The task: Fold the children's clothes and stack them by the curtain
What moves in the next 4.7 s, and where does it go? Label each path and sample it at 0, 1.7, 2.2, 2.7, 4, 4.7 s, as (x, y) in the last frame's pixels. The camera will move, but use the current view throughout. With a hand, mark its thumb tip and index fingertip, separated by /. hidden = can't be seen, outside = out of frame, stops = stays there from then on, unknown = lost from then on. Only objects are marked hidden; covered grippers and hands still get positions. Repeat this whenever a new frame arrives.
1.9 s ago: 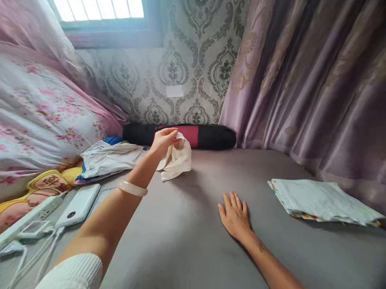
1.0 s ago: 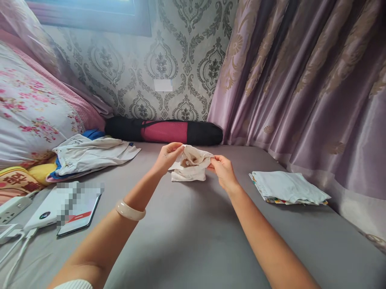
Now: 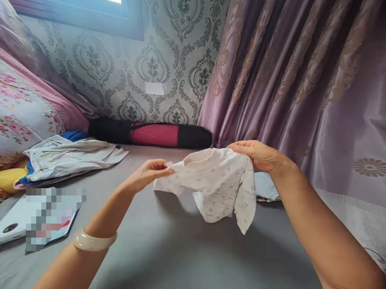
white patterned long-sleeve baby shirt: (214, 181) (185, 175) (188, 154) (186, 160) (184, 156) (184, 154)
right hand: (228, 148)/(226, 152) (217, 141)/(218, 144) (217, 140)/(215, 142) (217, 136)/(214, 137) (216, 131)/(215, 133) (215, 128)/(212, 128)

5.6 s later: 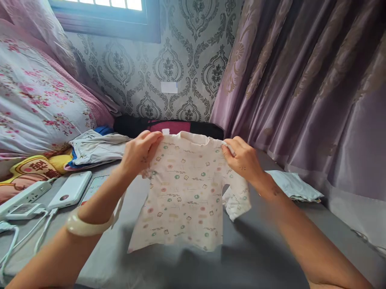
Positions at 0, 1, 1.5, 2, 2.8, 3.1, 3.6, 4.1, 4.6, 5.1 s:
white patterned long-sleeve baby shirt: (186, 191) (188, 187) (188, 190) (187, 190) (188, 183) (188, 183) (187, 182) (187, 183) stops
left hand: (160, 140)/(164, 136) (175, 152)/(175, 153) (177, 157)/(176, 159) (180, 156)/(179, 158) (157, 184)/(156, 184) (158, 198)/(160, 187) (155, 182)/(153, 184) (130, 163)/(129, 162) (152, 161)/(153, 160) (156, 160)/(156, 160)
right hand: (224, 146)/(220, 144) (207, 156)/(207, 158) (204, 160)/(203, 160) (199, 158)/(201, 159) (225, 191)/(228, 187) (225, 196)/(226, 186) (244, 182)/(232, 177) (250, 186)/(239, 180) (237, 178)/(236, 178) (239, 174)/(238, 176)

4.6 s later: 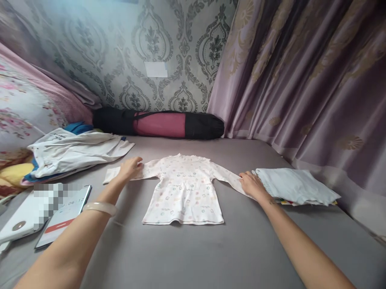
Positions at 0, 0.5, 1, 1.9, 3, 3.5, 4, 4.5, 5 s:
left hand: (141, 164)/(142, 161) (146, 162)/(147, 161) (148, 170)/(144, 174) (154, 204)/(142, 211) (156, 180)/(155, 181) (189, 195)/(194, 184) (198, 196)/(193, 183) (203, 200)/(200, 186) (206, 205)/(207, 192)
right hand: (241, 179)/(240, 178) (244, 175)/(242, 176) (229, 185)/(231, 191) (220, 210)/(227, 217) (215, 183)/(215, 184) (194, 185)/(193, 175) (193, 164)/(196, 157) (219, 179)/(215, 178) (235, 184)/(232, 184)

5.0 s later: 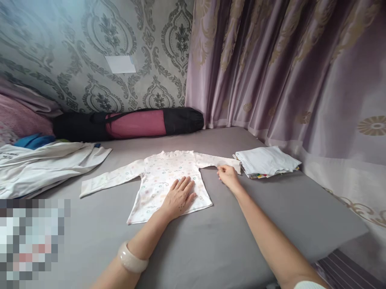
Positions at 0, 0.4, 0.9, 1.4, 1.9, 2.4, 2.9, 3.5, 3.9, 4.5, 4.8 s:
left hand: (194, 194)/(194, 182) (193, 194)/(194, 183) (193, 194)/(194, 183) (196, 193)/(194, 180) (194, 166)/(193, 162) (199, 164)/(196, 156) (201, 165)/(196, 156) (162, 166)/(162, 164) (157, 162)/(158, 163) (159, 161)/(159, 160) (165, 166)/(165, 164)
right hand: (219, 170)/(216, 170) (242, 168)/(240, 165) (234, 172)/(233, 168) (228, 150)/(231, 147) (223, 141)/(225, 140) (219, 137)/(220, 136) (207, 138)/(210, 136) (202, 142)/(200, 140) (186, 145)/(189, 148) (167, 167)/(164, 165) (168, 166)/(164, 167)

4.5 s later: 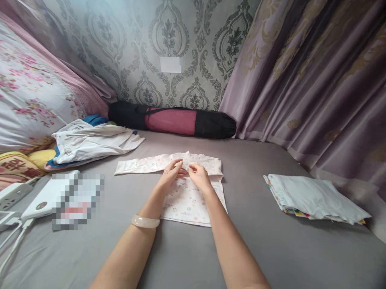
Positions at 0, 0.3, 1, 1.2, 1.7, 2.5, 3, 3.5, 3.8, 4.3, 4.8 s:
left hand: (184, 161)/(183, 160) (189, 168)/(188, 166) (184, 165)/(189, 157) (184, 164)/(188, 154) (181, 169)/(182, 160) (183, 171)/(188, 162) (188, 169)/(187, 163) (188, 169)/(183, 162) (187, 171)/(182, 162) (188, 172)/(182, 164) (179, 165)/(181, 161)
right hand: (190, 169)/(187, 167) (191, 169)/(187, 169) (208, 165)/(206, 159) (198, 169)/(202, 163) (200, 170)/(206, 164) (189, 168)/(189, 161) (194, 163)/(198, 156) (205, 161)/(211, 156) (207, 162)/(213, 157) (195, 160)/(203, 155) (185, 163)/(189, 154)

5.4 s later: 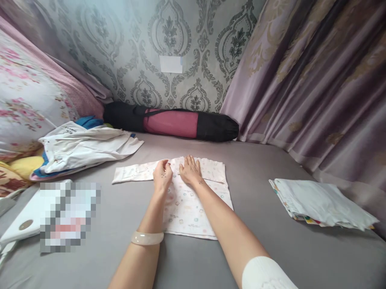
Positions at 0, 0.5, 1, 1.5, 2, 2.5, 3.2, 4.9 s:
left hand: (167, 165)/(169, 160) (145, 164)/(146, 162) (129, 169)/(122, 168) (129, 174)/(118, 175) (131, 174)/(123, 174) (126, 159)/(116, 158) (163, 152)/(155, 145) (181, 174)/(181, 159)
right hand: (181, 164)/(185, 157) (174, 166)/(177, 158) (169, 169)/(174, 161) (168, 170)/(174, 161) (169, 170)/(174, 161) (170, 171)/(173, 163) (179, 163)/(179, 157) (206, 175)/(203, 168)

